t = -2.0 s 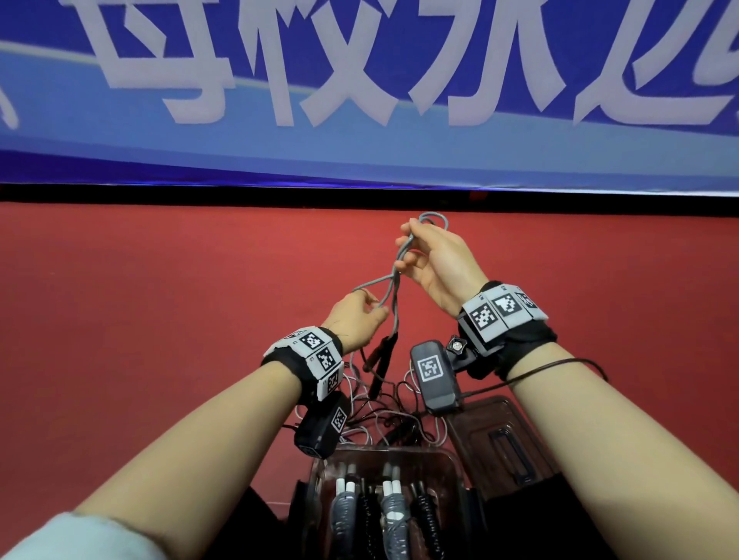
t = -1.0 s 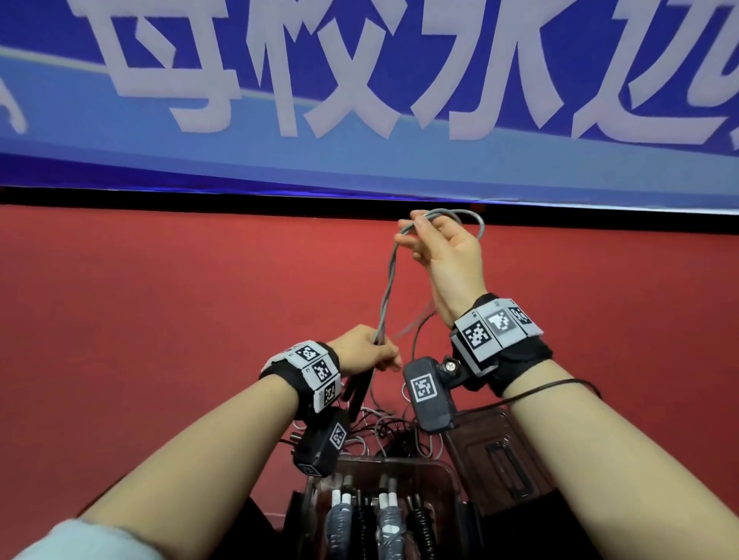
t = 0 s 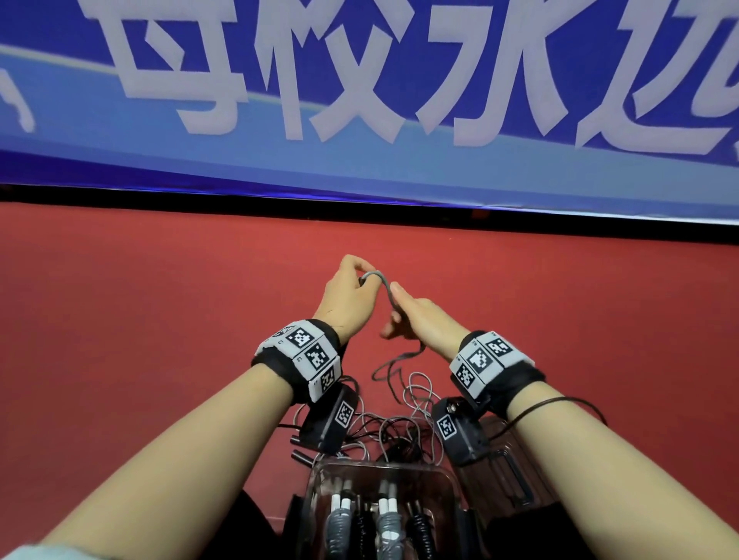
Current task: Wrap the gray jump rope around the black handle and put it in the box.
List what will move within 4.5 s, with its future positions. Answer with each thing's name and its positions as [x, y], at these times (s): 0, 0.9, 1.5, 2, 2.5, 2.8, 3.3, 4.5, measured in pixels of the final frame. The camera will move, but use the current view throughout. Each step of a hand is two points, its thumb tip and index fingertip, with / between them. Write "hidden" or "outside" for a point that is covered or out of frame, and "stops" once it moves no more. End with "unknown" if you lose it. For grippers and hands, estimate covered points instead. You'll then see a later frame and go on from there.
gray jump rope with black handles: [369, 312] [342, 307] [339, 306] [372, 345] [379, 310] [353, 269] [357, 294] [375, 278]
left hand: [372, 274]/[375, 275] [289, 265]/[314, 266] [284, 258]/[314, 268] [345, 323]/[352, 342] [362, 285]/[356, 327] [330, 256]/[341, 290] [343, 261]/[329, 287] [354, 258]/[356, 281]
right hand: [388, 280]/[391, 321] [361, 299]/[344, 311] [336, 317]/[342, 329] [392, 365]/[391, 347] [422, 257]/[402, 296] [381, 301]/[372, 334] [350, 312]/[359, 325] [368, 294]/[377, 329]

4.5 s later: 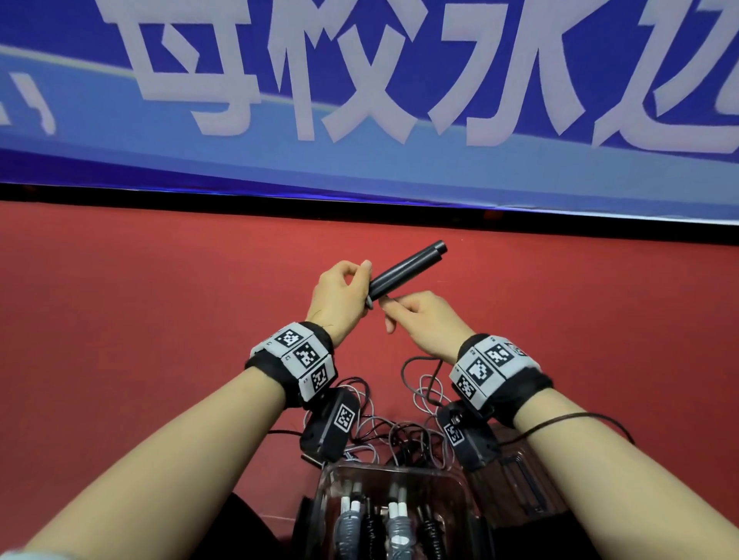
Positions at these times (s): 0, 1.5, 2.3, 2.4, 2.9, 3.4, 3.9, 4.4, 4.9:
gray jump rope with black handles: [388, 281] [396, 325] [384, 278] [367, 273] [363, 295] [377, 311] [412, 338] [402, 281] [339, 262]
left hand: [367, 260]/[369, 283] [385, 288]/[364, 330] [365, 260]/[365, 300] [348, 259]/[358, 296] [347, 279]/[354, 307] [360, 286]/[347, 309] [423, 305]/[384, 350] [384, 259]/[391, 301] [318, 249]/[334, 274]
right hand: [380, 297]/[390, 333] [397, 296]/[419, 307] [391, 289]/[399, 323] [383, 288]/[386, 327] [365, 321]/[379, 335] [385, 290]/[395, 322] [404, 299]/[420, 319] [403, 285]/[411, 316] [383, 305]/[378, 323]

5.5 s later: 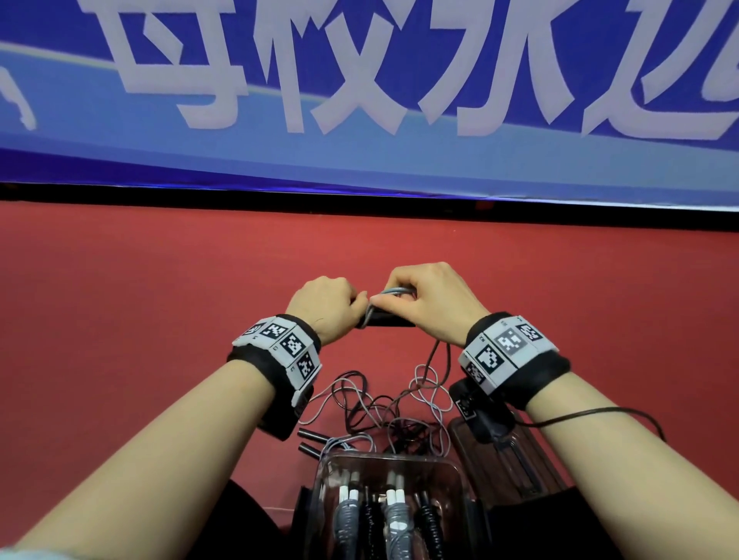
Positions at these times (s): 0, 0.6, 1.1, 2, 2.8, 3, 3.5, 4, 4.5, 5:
gray jump rope with black handles: [376, 314] [406, 325] [368, 253] [368, 248] [363, 238] [370, 245] [371, 256] [382, 266] [325, 254] [344, 271]
left hand: [365, 291]/[345, 316] [421, 300]/[388, 336] [352, 233]/[357, 275] [348, 231]/[352, 275] [338, 228]/[348, 271] [348, 233]/[354, 277] [352, 239]/[361, 281] [366, 247]/[374, 283] [312, 250]/[335, 258] [325, 250]/[335, 287]
right hand: [373, 296]/[390, 305] [403, 285]/[414, 310] [404, 290]/[427, 310] [496, 224]/[488, 204] [486, 213]/[461, 210] [484, 210]/[452, 210] [449, 262]/[454, 255] [410, 267]/[387, 273] [365, 284]/[351, 303] [367, 281]/[368, 299]

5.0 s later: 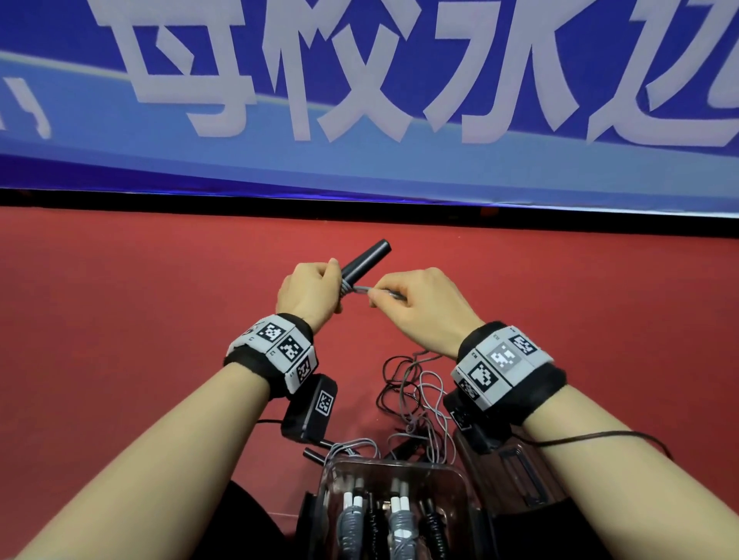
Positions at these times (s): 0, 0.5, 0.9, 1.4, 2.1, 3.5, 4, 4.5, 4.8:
gray jump rope with black handles: [350, 277] [368, 298] [398, 316] [397, 288] [343, 263] [404, 293] [380, 282] [355, 275] [355, 288]
left hand: [331, 257]/[340, 293] [355, 274]/[345, 296] [394, 291]/[388, 317] [406, 258]/[403, 280] [336, 239]/[349, 274] [393, 270]/[399, 306] [377, 257]/[381, 295] [349, 256]/[359, 267] [357, 270]/[340, 288]
right hand: [372, 287]/[374, 305] [371, 284]/[389, 296] [405, 276]/[411, 293] [403, 285]/[402, 302] [404, 282]/[388, 291] [424, 288]/[421, 305] [398, 282]/[404, 318] [383, 289]/[373, 303] [383, 293]/[388, 312]

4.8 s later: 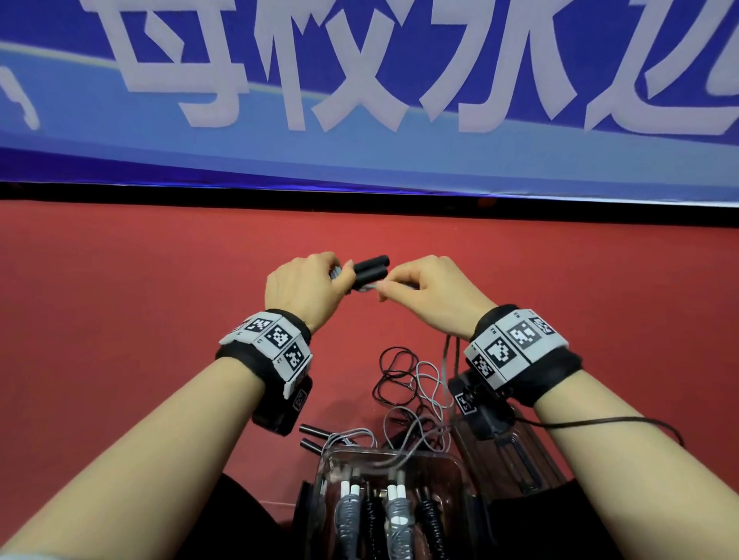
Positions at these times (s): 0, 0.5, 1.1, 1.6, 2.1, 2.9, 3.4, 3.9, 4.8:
gray jump rope with black handles: [349, 277] [380, 311] [393, 295] [373, 280] [317, 264] [346, 283] [341, 291] [383, 304] [385, 273]
left hand: [351, 260]/[335, 277] [381, 265]/[372, 323] [401, 265]/[398, 304] [358, 266]/[376, 278] [308, 249]/[315, 270] [345, 267]/[341, 295] [338, 273]/[348, 298] [386, 263]/[372, 311] [382, 244]/[399, 260]
right hand: [378, 282]/[383, 301] [391, 263]/[410, 288] [406, 273]/[415, 300] [389, 274]/[383, 307] [376, 282]/[371, 305] [392, 253]/[398, 284] [394, 256]/[398, 286] [401, 244]/[405, 277] [403, 268]/[394, 295]

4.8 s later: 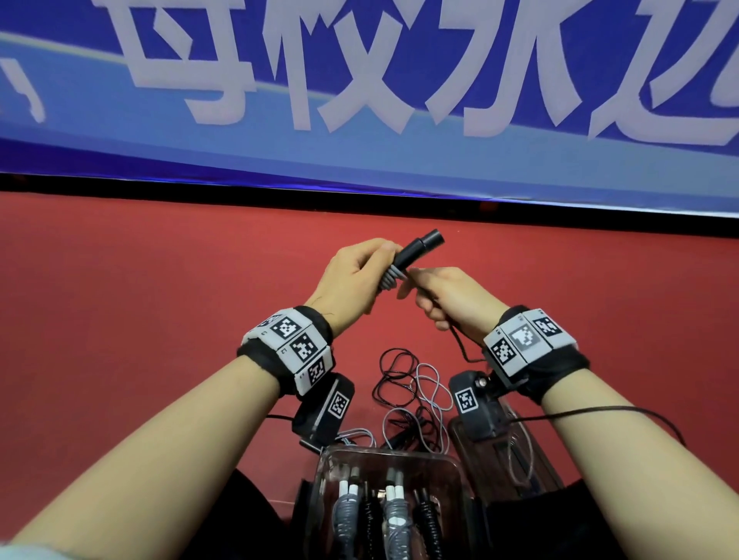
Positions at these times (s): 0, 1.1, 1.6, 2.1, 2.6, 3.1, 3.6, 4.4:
gray jump rope with black handles: [391, 274] [378, 308] [396, 301] [384, 269] [346, 262] [363, 303] [388, 315] [378, 277]
left hand: [390, 244]/[406, 261] [394, 296]/[372, 319] [423, 284]/[410, 314] [385, 237]/[383, 255] [343, 234]/[351, 255] [387, 289]/[364, 310] [416, 303]/[407, 328] [383, 240]/[394, 266]
right hand: [409, 269]/[400, 296] [407, 249]/[410, 284] [420, 247]/[420, 276] [406, 261]/[408, 296] [401, 279]/[384, 297] [394, 263]/[396, 284] [414, 248]/[413, 278] [410, 268]/[406, 288]

